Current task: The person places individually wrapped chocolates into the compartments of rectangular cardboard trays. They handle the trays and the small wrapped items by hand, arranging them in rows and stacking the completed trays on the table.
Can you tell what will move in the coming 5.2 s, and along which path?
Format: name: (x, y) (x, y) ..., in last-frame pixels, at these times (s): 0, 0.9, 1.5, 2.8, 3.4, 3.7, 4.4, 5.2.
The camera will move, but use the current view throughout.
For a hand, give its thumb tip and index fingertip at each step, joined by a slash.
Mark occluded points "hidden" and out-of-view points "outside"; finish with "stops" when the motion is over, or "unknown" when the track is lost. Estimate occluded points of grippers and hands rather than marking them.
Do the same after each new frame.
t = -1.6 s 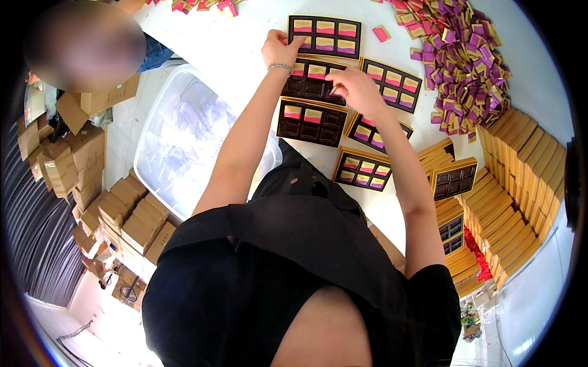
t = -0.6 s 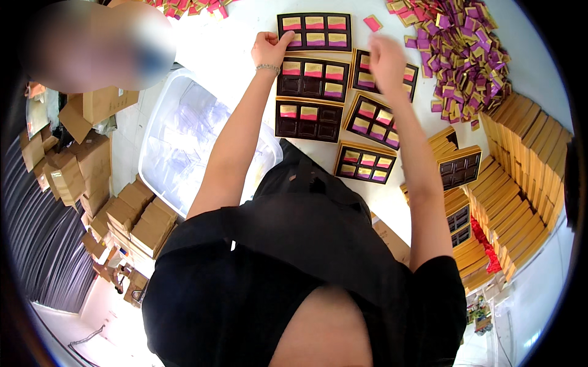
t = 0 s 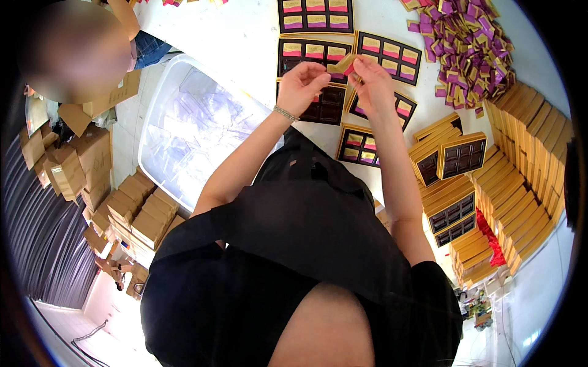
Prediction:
pink and gold wrapped chocolate: (343, 65) (333, 95) stops
purple and gold wrapped chocolate: hidden hidden (419, 20) (291, 66) stops
purple and gold wrapped chocolate: hidden hidden (420, 24) (312, 66) stops
purple and gold wrapped chocolate: hidden hidden hidden hidden hidden hidden (327, 76) (291, 109)
purple and gold wrapped chocolate: hidden hidden hidden hidden hidden hidden (360, 66) (313, 108)
left hand: (326, 77)/(324, 71) (326, 127)/(336, 100) (408, 31)/(411, 20) (289, 63)/(280, 66) (294, 62)/(273, 63) (289, 60)/(272, 63) (319, 71)/(319, 62) (290, 107)/(295, 103)
right hand: (359, 60)/(353, 56) (376, 90)/(376, 87) (412, 27)/(424, 21) (318, 81)/(315, 65) (325, 69)/(328, 52) (412, 17)/(420, 5) (369, 64)/(367, 58) (316, 109)/(316, 103)

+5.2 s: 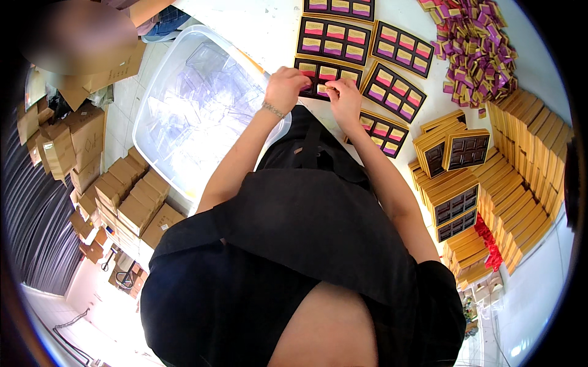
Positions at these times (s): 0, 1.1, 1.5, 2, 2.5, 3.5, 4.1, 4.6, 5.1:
purple and gold wrapped chocolate: hidden hidden hidden hidden (373, 101) (340, 90) (343, 90) hidden hidden
purple and gold wrapped chocolate: hidden hidden hidden hidden (397, 97) (375, 111) (445, 85) hidden hidden
left hand: (303, 85)/(308, 81) (305, 89)/(286, 70) (306, 84)/(286, 64) (294, 76)/(277, 63) (373, 94)/(376, 85) (336, 111)/(344, 90) (333, 112)/(343, 88) (261, 133)/(245, 109) (256, 116)/(266, 110)
right hand: (328, 91)/(328, 85) (317, 118)/(321, 90) (442, 83)/(462, 85) (445, 84)/(450, 83) (401, 105)/(395, 98) (372, 120)/(380, 106) (445, 97)/(434, 88) (368, 128)/(380, 108) (329, 160)/(335, 142)

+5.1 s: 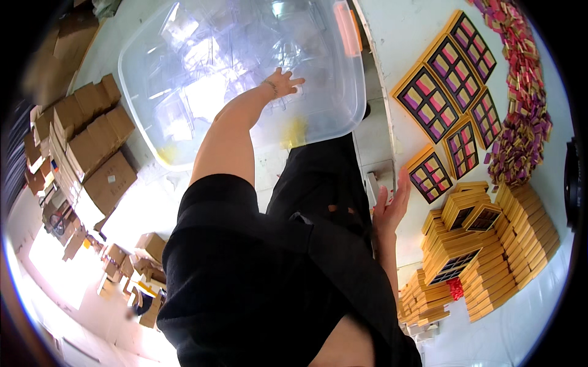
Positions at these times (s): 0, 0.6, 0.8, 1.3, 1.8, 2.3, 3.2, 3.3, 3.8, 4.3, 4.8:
black and gold chocolate tray: (473, 46) (473, 46) (473, 46) (473, 46) (473, 46) (473, 46) (473, 46) (473, 46) (448, 31) (408, 3) (408, 2)
bunch of clear plastic lids: hidden hidden hidden (222, 74) (261, 65) (455, 20) (501, 36) stops
clear plastic lid: hidden hidden hidden hidden hidden hidden (533, 74) (507, 56) (459, 27) outside outside
left hand: (282, 91)/(296, 89) (219, 91)/(184, 85) (209, 75)/(178, 74) (220, 79)/(196, 73) (292, 104)/(259, 64) (506, 134)/(525, 102) unknown
right hand: (386, 186)/(404, 171) (260, 51)/(266, 50) (224, 38)/(224, 50) (214, 75)/(223, 64) (290, 86)/(270, 59) (506, 122)/(503, 87) (536, 97)/(527, 88) (512, 81)/(505, 75) (473, 39)/(469, 41) (430, 1)/outside (433, 5)/(438, 1)

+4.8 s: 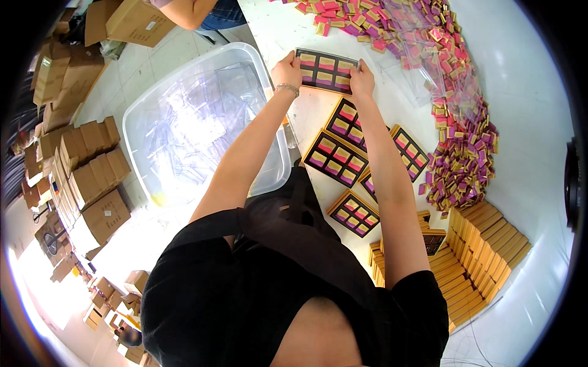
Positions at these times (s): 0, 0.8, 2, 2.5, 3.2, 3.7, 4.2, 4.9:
black and gold chocolate tray: (326, 72) (333, 73) (321, 71) (323, 73) (319, 71) (325, 59) stops
black and gold chocolate tray: (349, 126) (349, 126) (349, 126) (349, 126) (349, 126) (349, 126) (349, 126) (360, 109)
clear plastic lid: hidden hidden hidden hidden hidden (381, 103) (370, 119) (371, 97)
left hand: (298, 59)/(294, 53) (334, 62)/(327, 47) (275, 32)/(289, 34) (294, 38)/(296, 37) (321, 72)/(311, 49) (357, 106)/(342, 67) (349, 116)/(342, 96) (345, 118)/(362, 87)
right hand: (352, 67)/(361, 60) (352, 58)/(355, 56) (313, 88)/(315, 49) (314, 93)/(318, 52) (369, 68)/(390, 68) (399, 135)/(400, 128) (371, 152)/(407, 126) (373, 133)/(402, 105)

